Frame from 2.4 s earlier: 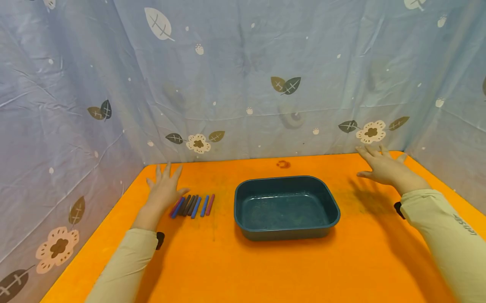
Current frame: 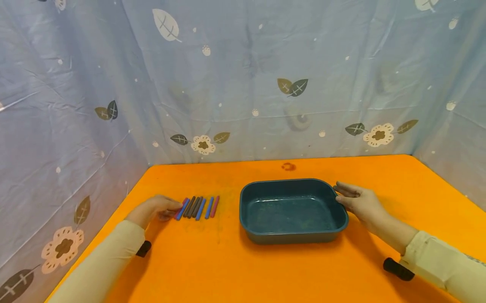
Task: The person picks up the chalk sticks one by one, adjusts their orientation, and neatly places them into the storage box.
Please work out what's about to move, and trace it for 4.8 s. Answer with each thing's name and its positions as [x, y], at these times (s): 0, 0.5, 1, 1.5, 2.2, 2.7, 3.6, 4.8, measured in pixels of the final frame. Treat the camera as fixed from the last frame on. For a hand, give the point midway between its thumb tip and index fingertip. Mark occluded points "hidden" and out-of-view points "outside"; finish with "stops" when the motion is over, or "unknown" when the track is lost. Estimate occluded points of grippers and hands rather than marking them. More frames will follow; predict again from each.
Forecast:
pink chalk stick: [181, 209] [182, 209] [181, 207] [180, 205] [180, 199] [191, 196] [225, 195] [264, 182]

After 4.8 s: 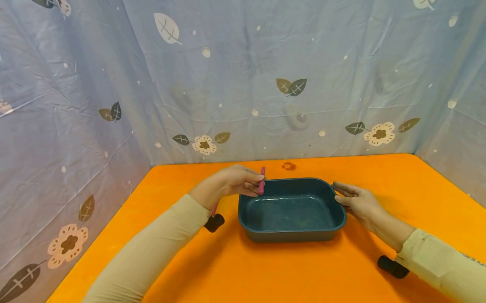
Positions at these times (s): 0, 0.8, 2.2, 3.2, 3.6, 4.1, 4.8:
pink chalk stick: [262, 181] [286, 186] [314, 204] [323, 208] stops
left hand: [266, 180] [290, 185] [319, 205] [324, 208] [319, 202] [303, 185] [275, 186]

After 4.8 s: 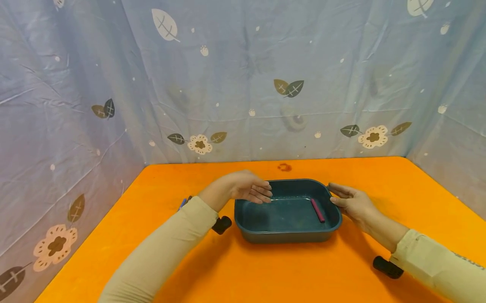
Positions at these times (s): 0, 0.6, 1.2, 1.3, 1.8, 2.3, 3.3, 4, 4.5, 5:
left hand: [272, 187] [261, 190] [242, 191] [240, 191] [225, 190] [208, 189] [188, 193] unknown

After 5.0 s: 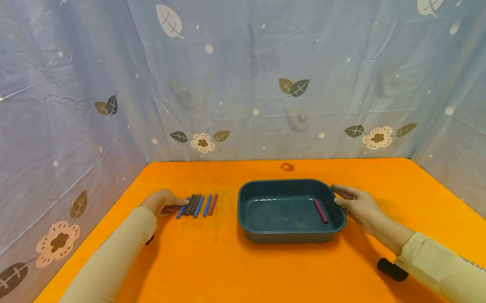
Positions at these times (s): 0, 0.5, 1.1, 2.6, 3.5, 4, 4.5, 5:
blue chalk stick: [183, 208] [182, 207] [182, 203] [218, 194] [242, 187] [253, 184] [265, 182] [279, 182]
left hand: [183, 205] [183, 205] [183, 201] [221, 192] [244, 185] [256, 181] [269, 180] [283, 179]

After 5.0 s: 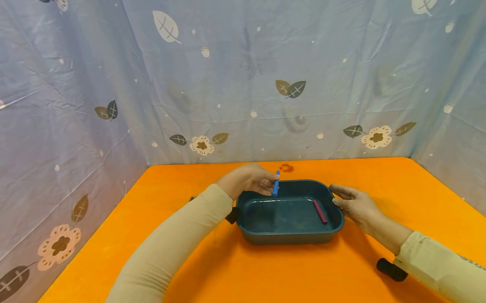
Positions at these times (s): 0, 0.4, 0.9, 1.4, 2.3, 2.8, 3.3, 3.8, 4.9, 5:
blue chalk stick: [276, 183] [286, 181] [296, 188] [302, 202] [311, 210] [316, 212] stops
left hand: [280, 180] [290, 180] [300, 187] [307, 200] [314, 207] [315, 209] [314, 193] [298, 182] [258, 184] [256, 185]

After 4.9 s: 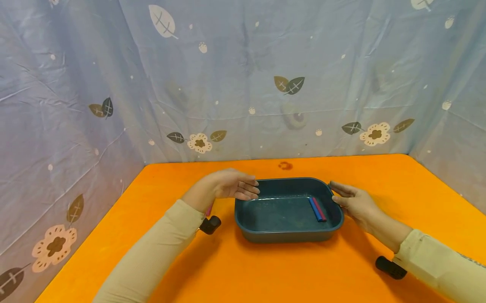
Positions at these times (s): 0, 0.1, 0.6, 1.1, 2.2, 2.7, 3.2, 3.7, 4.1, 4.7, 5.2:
left hand: [258, 182] [255, 183] [242, 184] [230, 185] [195, 189] [182, 197] [186, 204] [185, 204] [185, 204] [184, 204] [191, 197]

